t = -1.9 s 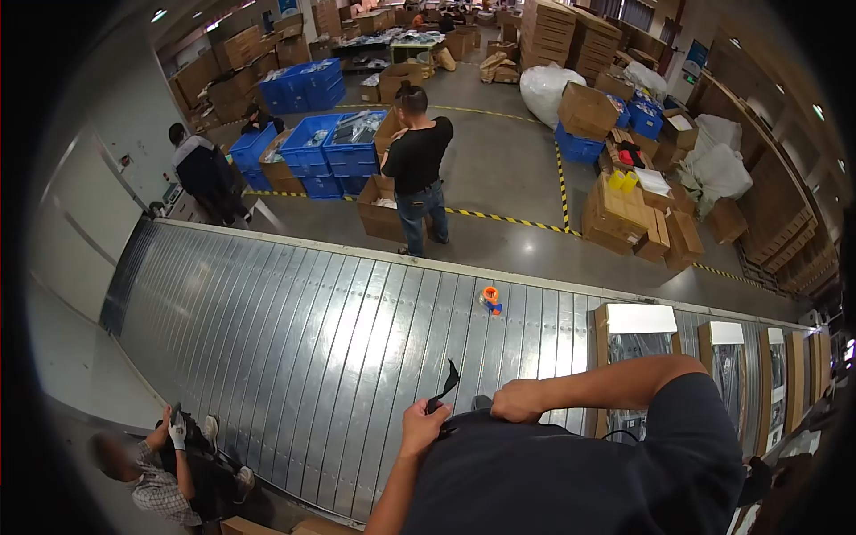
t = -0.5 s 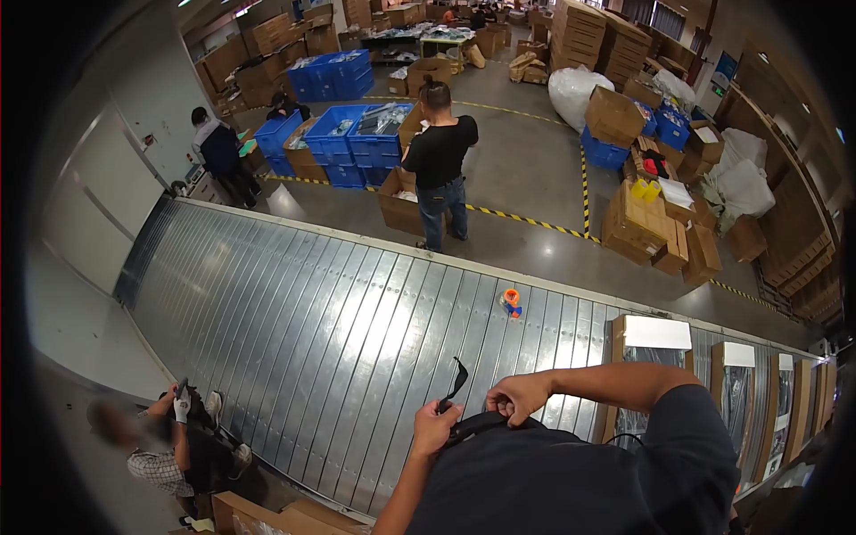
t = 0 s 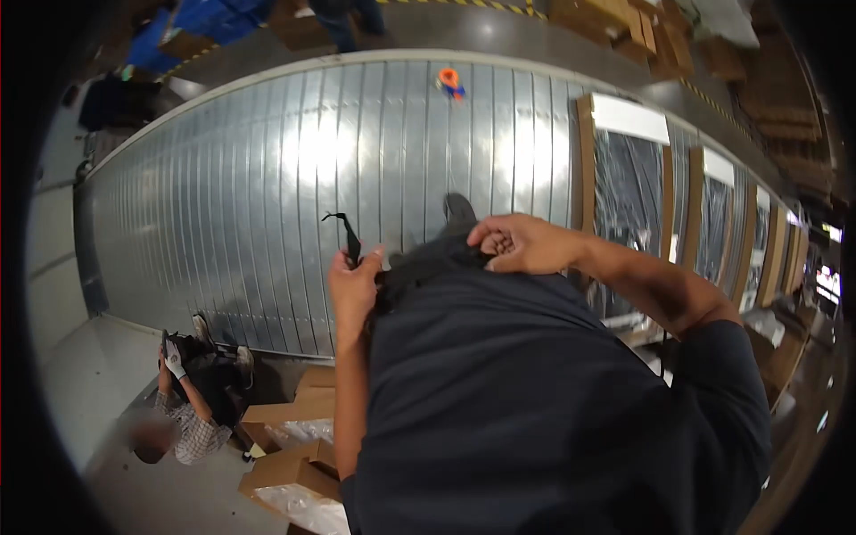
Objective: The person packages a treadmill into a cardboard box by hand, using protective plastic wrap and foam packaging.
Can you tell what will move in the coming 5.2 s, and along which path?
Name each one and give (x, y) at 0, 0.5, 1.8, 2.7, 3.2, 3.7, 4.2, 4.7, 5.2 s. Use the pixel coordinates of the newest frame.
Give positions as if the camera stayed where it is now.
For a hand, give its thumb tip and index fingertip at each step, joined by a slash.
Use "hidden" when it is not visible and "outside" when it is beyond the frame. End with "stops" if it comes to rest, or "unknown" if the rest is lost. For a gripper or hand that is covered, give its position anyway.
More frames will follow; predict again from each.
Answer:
left hand: (379, 249)/(365, 246) (498, 261)/(503, 249) (513, 289)/(508, 274) (513, 291)/(509, 273) (484, 301)/(478, 286) (475, 321)/(472, 299) (467, 305)/(461, 312) (479, 291)/(471, 284) (474, 302)/(466, 308)
right hand: (490, 269)/(475, 250) (520, 275)/(516, 273) (523, 277)/(521, 280) (523, 277)/(518, 286) (524, 278)/(523, 288) (506, 299)/(501, 300) (504, 308)/(491, 295) (509, 315)/(510, 302) (513, 302)/(516, 302)

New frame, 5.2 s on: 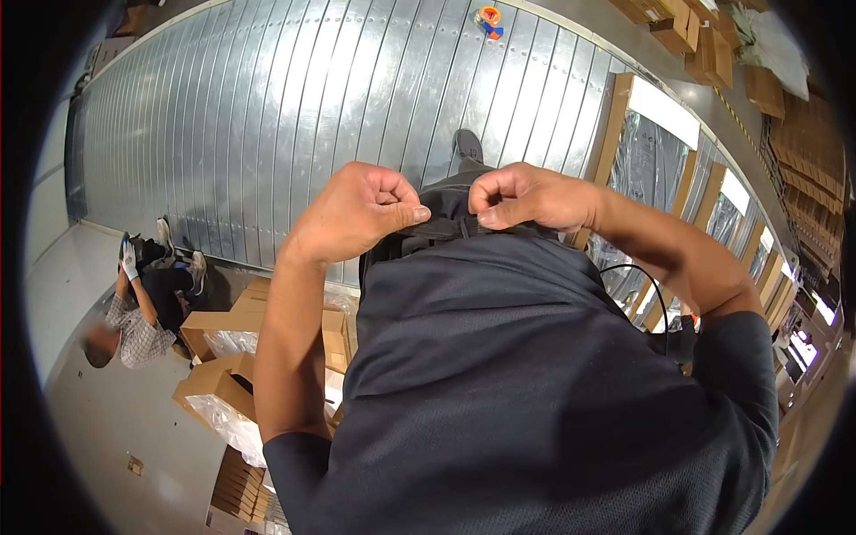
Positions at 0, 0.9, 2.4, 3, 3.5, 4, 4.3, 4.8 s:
left hand: (424, 211)/(410, 216) (438, 161)/(428, 151) (492, 243)/(494, 211) (487, 200)/(486, 220) (497, 265)/(487, 253) (538, 250)/(522, 248) (555, 196)/(557, 221) (546, 233)/(549, 255)
right hand: (480, 223)/(484, 227) (497, 215)/(514, 226) (520, 245)/(509, 223) (514, 260)/(504, 236) (529, 257)/(518, 229) (558, 262)/(543, 226) (570, 253)/(560, 224) (570, 266)/(563, 238)

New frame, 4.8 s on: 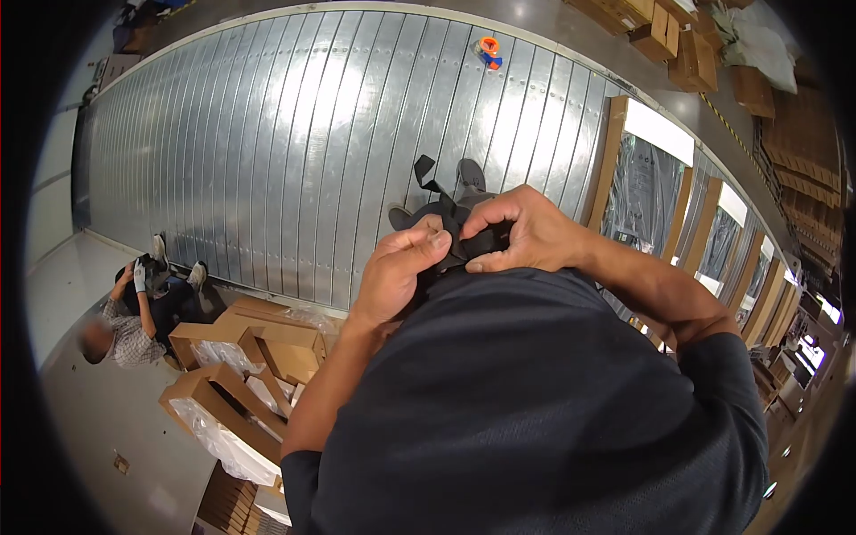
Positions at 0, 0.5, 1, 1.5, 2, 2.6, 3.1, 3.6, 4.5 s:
left hand: (445, 235)/(452, 259) (477, 230)/(488, 234) (489, 234)/(497, 244) (484, 241)/(490, 255) (484, 273)/(491, 251) (415, 355)/(419, 373) (436, 296)/(439, 313) (518, 263)/(511, 244) (547, 263)/(545, 257)
right hand: (478, 270)/(473, 241) (500, 261)/(499, 232) (512, 254)/(509, 230) (521, 266)/(517, 248) (539, 266)/(515, 237) (596, 265)/(596, 278) (574, 263)/(566, 258) (561, 271)/(552, 258) (581, 272)/(583, 255)

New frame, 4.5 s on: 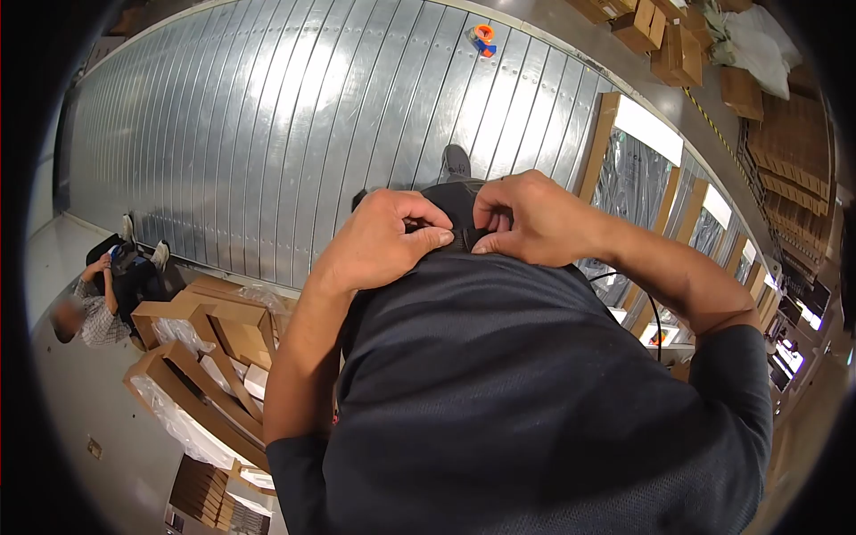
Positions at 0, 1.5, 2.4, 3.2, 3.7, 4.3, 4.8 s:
left hand: (443, 237)/(442, 230) (515, 260)/(504, 230) (527, 258)/(515, 236) (545, 258)/(526, 247) (557, 267)/(541, 252) (552, 281)/(548, 269) (544, 279)/(538, 266)
right hand: (484, 249)/(492, 229) (518, 247)/(529, 245) (531, 243)/(542, 244) (550, 222)/(554, 239) (579, 230)/(583, 247) (607, 254)/(608, 270) (599, 251)/(594, 255)

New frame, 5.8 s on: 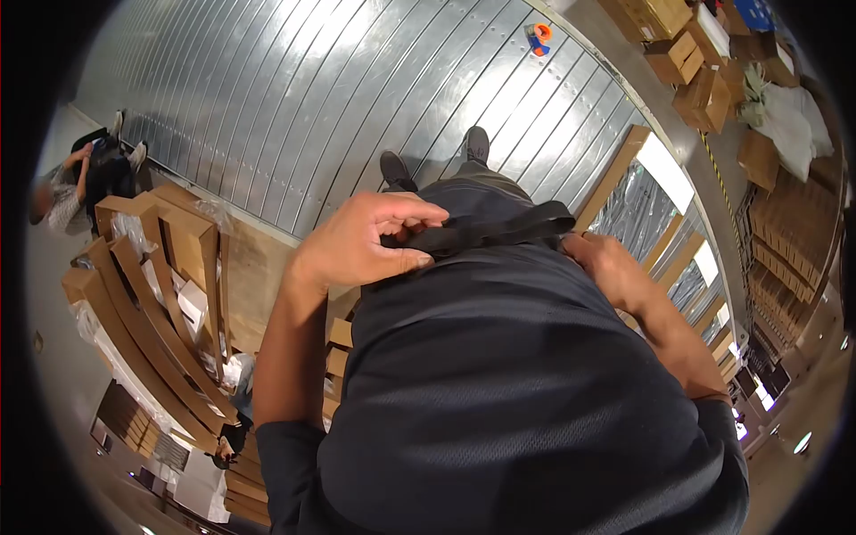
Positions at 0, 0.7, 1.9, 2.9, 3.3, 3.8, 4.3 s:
left hand: (424, 265)/(441, 219) (370, 224)/(376, 176) (519, 244)/(507, 226) (545, 250)/(536, 237) (557, 253)/(540, 229) (554, 245)/(541, 230) (528, 233)/(511, 240)
right hand: (565, 266)/(570, 257) (546, 243)/(530, 196) (573, 235)/(555, 192) (591, 217)/(580, 235) (595, 226)/(593, 245) (606, 222)/(603, 237) (599, 251)/(609, 224)

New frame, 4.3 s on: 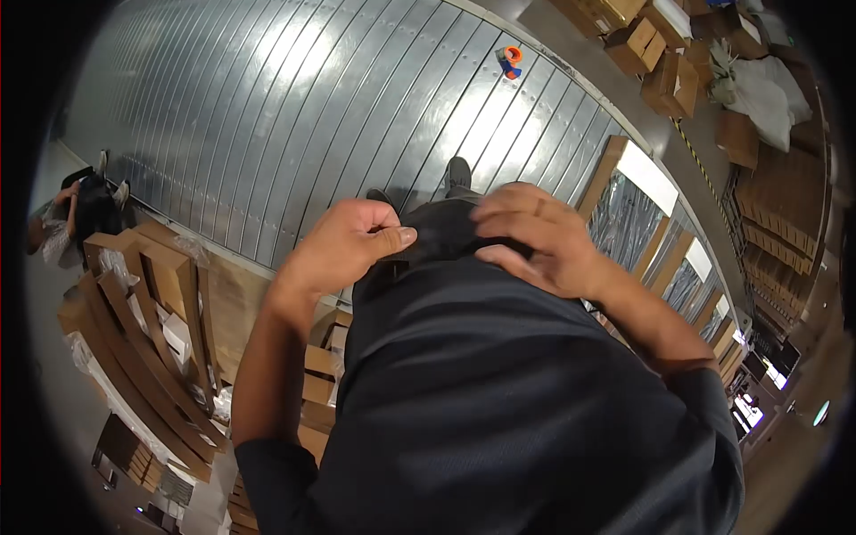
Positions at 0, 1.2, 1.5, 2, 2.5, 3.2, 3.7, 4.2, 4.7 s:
left hand: (411, 237)/(393, 247) (207, 279)/(196, 280) (274, 334)/(275, 324) (285, 390)/(286, 368) (394, 395)/(394, 382) (320, 384)/(317, 380) (291, 343)/(295, 335) (177, 285)/(191, 278) (167, 228)/(174, 229)
right hand: (490, 245)/(488, 211) (461, 295)/(455, 277) (478, 302)/(461, 262) (413, 319)/(386, 293) (391, 352)/(388, 347) (306, 386)/(302, 381) (238, 348)/(234, 344) (181, 120)/(186, 120) (244, 58)/(254, 56)

